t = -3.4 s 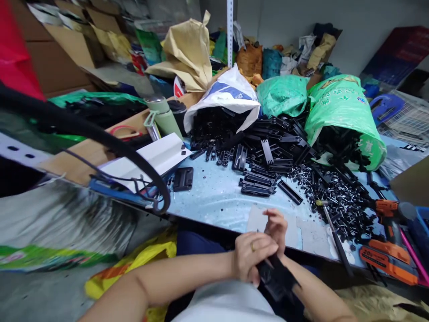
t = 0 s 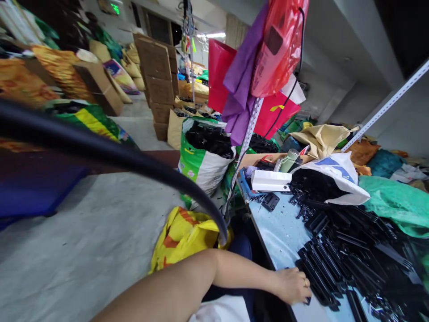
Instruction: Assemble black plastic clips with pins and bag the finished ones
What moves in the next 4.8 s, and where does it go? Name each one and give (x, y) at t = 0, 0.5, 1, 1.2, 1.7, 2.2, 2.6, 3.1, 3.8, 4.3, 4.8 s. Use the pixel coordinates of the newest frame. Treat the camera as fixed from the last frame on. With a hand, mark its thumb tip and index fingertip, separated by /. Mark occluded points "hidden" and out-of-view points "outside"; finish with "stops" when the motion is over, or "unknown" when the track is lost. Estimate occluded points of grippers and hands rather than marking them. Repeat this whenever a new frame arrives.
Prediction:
black plastic hinged clip: hidden hidden (327, 318) outside (326, 308) (326, 296) (323, 292) (301, 310) (296, 303) stops
left hand: (307, 306)/(306, 295) (304, 298)/(307, 294) (322, 319)/(330, 305) (323, 313)/(332, 308) (323, 304)/(329, 302) (327, 293)/(333, 289) (323, 286)/(330, 284) (295, 286)/(295, 272) (297, 289)/(295, 289) (295, 288)/(292, 286) (298, 283)/(295, 288)

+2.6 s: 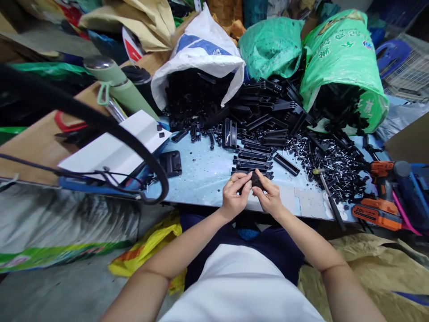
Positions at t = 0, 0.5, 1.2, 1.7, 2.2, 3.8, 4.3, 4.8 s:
black plastic hinged clip: (255, 181) (256, 196) (252, 196) (253, 195) (253, 195) (260, 191) (256, 194) (260, 201)
left hand: (248, 183)/(253, 175) (243, 193)/(238, 184) (244, 193)/(245, 193) (245, 191)/(241, 194) (244, 188)/(244, 192) (246, 187)/(247, 181) (271, 202)/(271, 195) (272, 211)/(270, 196)
right hand: (250, 189)/(250, 169) (263, 198)/(262, 188) (259, 202)/(256, 194) stops

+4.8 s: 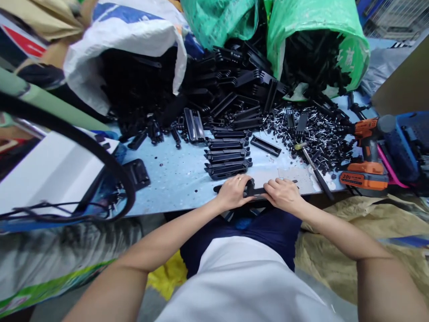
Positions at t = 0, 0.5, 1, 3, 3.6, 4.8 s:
black plastic hinged clip: (244, 189) (244, 190) (245, 185) (245, 185) (245, 185) (250, 182)
black plastic forked strip: (267, 190) (266, 189) (263, 192) (274, 189) (274, 189) (270, 182)
left hand: (256, 197)/(252, 182) (257, 193)/(252, 184) (276, 141)/(280, 138) unknown
right hand: (261, 193)/(266, 190) (261, 190)/(267, 186) (266, 195)/(271, 189) (291, 176)/(294, 171) (292, 136)/(288, 134) (267, 176)/(263, 177)

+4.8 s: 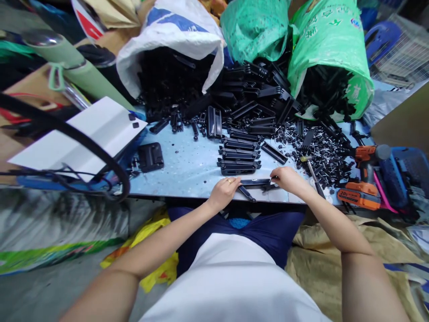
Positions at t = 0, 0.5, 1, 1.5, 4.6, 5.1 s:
orange cordless drill: (363, 177) (363, 177) (363, 177) (363, 177) (368, 177) (303, 126)
black plastic hinged clip: (255, 183) (256, 183) (265, 188) (262, 245) hidden hidden
black plastic forked strip: (272, 187) (272, 190) (282, 189) (272, 258) hidden hidden
left hand: (239, 183)/(242, 179) (243, 180)/(245, 175) (260, 194)/(262, 180) (245, 225)/(247, 230) (263, 154)/(254, 140) (267, 157)/(258, 142)
right hand: (272, 180)/(268, 180) (270, 182)/(267, 183) (267, 194)/(267, 184) (282, 238)/(274, 237) (355, 157)/(363, 164) (275, 129)/(276, 126)

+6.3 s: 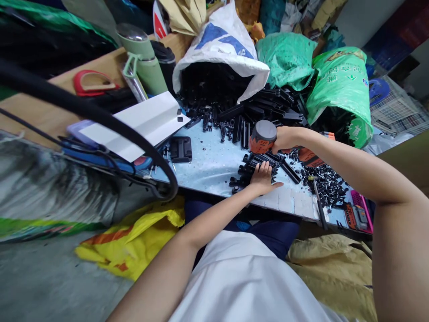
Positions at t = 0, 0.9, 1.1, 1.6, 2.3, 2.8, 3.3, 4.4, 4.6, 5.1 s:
orange cordless drill: (285, 145) (274, 160) (269, 165) (290, 159) (315, 153) (310, 159) (308, 167) (299, 195) (331, 205) (345, 205)
left hand: (282, 183)/(270, 166) (280, 191)/(271, 171) (280, 191)/(271, 172) (279, 191)/(271, 173) (272, 165)/(272, 156) (270, 163)/(272, 156) (272, 187)/(266, 171) (260, 197)/(262, 180) (263, 198)/(264, 187) (267, 199)/(264, 194)
right hand: (272, 155)/(274, 153) (267, 173)/(267, 168) (263, 181)/(262, 176) (275, 174)/(277, 172) (300, 158)/(301, 156) (297, 165)/(298, 164) (297, 175)/(298, 174) (295, 209)/(291, 201) (321, 200)/(320, 192) (346, 191)/(349, 195)

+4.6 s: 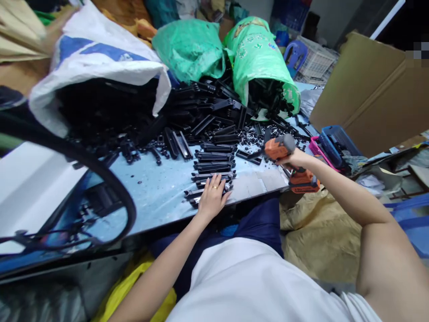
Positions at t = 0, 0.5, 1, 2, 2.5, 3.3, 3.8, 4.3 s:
orange cordless drill: (292, 163) (308, 156) (312, 153) stops
bunch of black plastic clips: (212, 175) (212, 175) (212, 173) (213, 201) (152, 295) hidden hidden hidden
black plastic channel piece: (248, 157) (248, 157) (248, 157) (248, 157) (248, 157) (248, 157) (244, 152) (235, 177)
small black plastic piece: hidden hidden hidden hidden hidden hidden (137, 141) (206, 180)
left hand: (228, 191)/(226, 181) (231, 189)/(228, 187) (193, 198)/(193, 198) (197, 213)/(203, 208) (118, 312)/(143, 293) (134, 249)/(135, 243) (150, 142)/(143, 141) (208, 180)/(202, 175)
right hand: (275, 164)/(273, 157) (300, 144)/(304, 147) (238, 148)/(236, 144) (210, 196)/(210, 180) (115, 317)/(133, 268) (209, 172)/(208, 165) (244, 156)/(243, 152) (240, 179)/(236, 174)

